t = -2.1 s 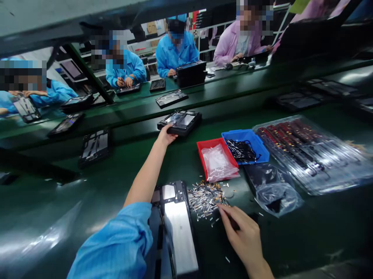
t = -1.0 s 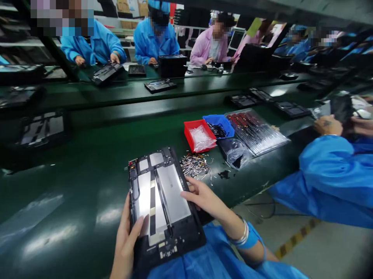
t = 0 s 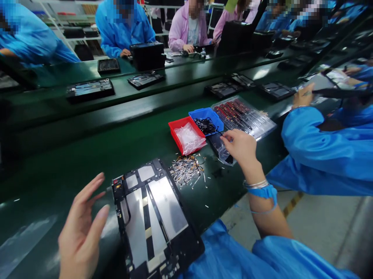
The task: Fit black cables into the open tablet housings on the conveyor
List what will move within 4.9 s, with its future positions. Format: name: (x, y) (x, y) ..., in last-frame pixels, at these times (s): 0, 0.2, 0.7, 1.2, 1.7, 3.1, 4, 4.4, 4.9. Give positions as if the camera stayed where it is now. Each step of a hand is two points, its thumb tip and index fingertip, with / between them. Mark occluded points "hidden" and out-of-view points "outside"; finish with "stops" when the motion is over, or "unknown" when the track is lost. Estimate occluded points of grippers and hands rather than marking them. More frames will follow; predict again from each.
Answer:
thin black cable: (218, 133) (215, 155) (151, 171) (151, 173) (148, 171) (120, 223) (125, 220) (128, 218) (128, 217)
left hand: (109, 206)/(103, 181) (144, 189)/(143, 169) (148, 175)/(149, 190) (150, 176)/(160, 175) (151, 171)/(152, 154) (93, 256)/(97, 231) (122, 257)/(125, 234) (126, 255)/(128, 227) (129, 254)/(129, 227)
right hand: (223, 137)/(223, 140) (217, 151)/(218, 155) (167, 167)/(155, 167) (153, 170)/(150, 174) (149, 174)/(145, 176) (119, 217)/(122, 210) (126, 205)/(128, 206) (128, 204)/(129, 205) (128, 204)/(129, 205)

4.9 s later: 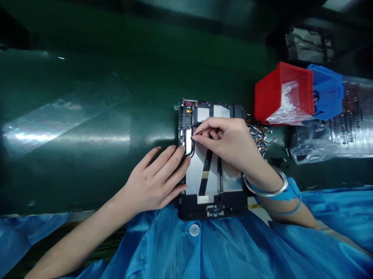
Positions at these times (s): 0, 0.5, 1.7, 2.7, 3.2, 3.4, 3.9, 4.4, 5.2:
open black tablet housing: (212, 161) (212, 161) (231, 160) outside hidden hidden hidden hidden hidden
thin black cable: (191, 150) (192, 146) (203, 133) hidden hidden hidden hidden hidden hidden
thin black cable: hidden hidden hidden hidden (312, 109) (321, 107) (365, 111) (278, 122) (245, 117)
left hand: (186, 182)/(188, 159) (193, 187)/(196, 159) (176, 204)/(171, 158) (149, 17)/outside (209, 42)/(204, 23) (216, 48)/(210, 36) (243, 76)/(238, 72) (285, 127)/(267, 137) (242, 118)/(242, 119)
right hand: (194, 136)/(195, 138) (194, 135)/(194, 137) (255, 165)/(248, 141) (322, 111)/(314, 109) (323, 110)/(317, 110) (341, 107)/(328, 106) outside/(361, 109) (303, 116)/(293, 113) (292, 107)/(285, 100)

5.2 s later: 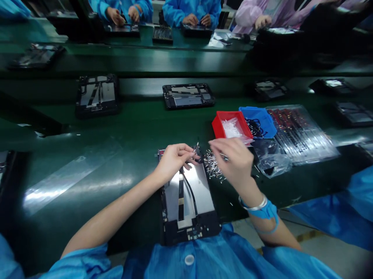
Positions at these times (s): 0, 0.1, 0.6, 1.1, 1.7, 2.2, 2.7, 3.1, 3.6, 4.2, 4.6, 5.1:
open black tablet housing: (188, 95) (188, 95) (188, 95) (188, 95) (188, 95) (169, 95) (181, 95) (164, 165) (184, 188) stops
thin black cable: (196, 153) (195, 153) (196, 157) (194, 151) (197, 151) (214, 144) (224, 143) (237, 136) (170, 190) (159, 180) (160, 183) (162, 180)
left hand: (195, 153)/(194, 154) (196, 154)/(195, 156) (194, 155)/(200, 155) (194, 150)/(195, 153) (197, 152)/(197, 154) (156, 92)/(150, 93) (168, 89)/(168, 97) (167, 209)/(155, 209) outside (150, 210)/(154, 193) (154, 208)/(155, 191) (160, 213)/(162, 189)
right hand: (216, 143)/(210, 140) (203, 153)/(198, 153) (199, 154)/(195, 155) (242, 127)/(235, 124) (202, 150)/(198, 151) (222, 144)/(215, 142) (229, 140)/(222, 139) (242, 135)/(244, 136) (170, 186)/(176, 183) (159, 179)/(160, 176) (162, 174)/(164, 175) (164, 172)/(167, 173)

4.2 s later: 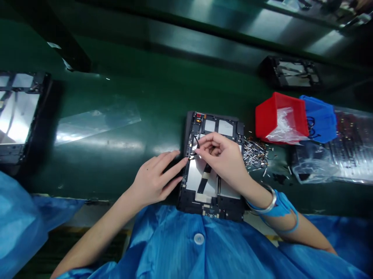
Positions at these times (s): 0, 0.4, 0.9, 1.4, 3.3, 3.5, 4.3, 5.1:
open black tablet housing: (213, 166) (213, 166) (213, 166) (213, 166) hidden hidden outside outside
thin black cable: hidden hidden hidden hidden hidden (327, 140) (290, 150) (264, 148)
left hand: (179, 176)/(187, 161) (184, 175)/(187, 159) (191, 182)/(195, 160) (192, 182)/(196, 161) unknown
right hand: (196, 149)/(197, 146) (200, 145)/(202, 146) (201, 143)/(203, 145) (202, 142)/(202, 145) (303, 145)/(282, 137) (327, 143)/(320, 142) (303, 145)/(296, 142) (283, 138)/(278, 142)

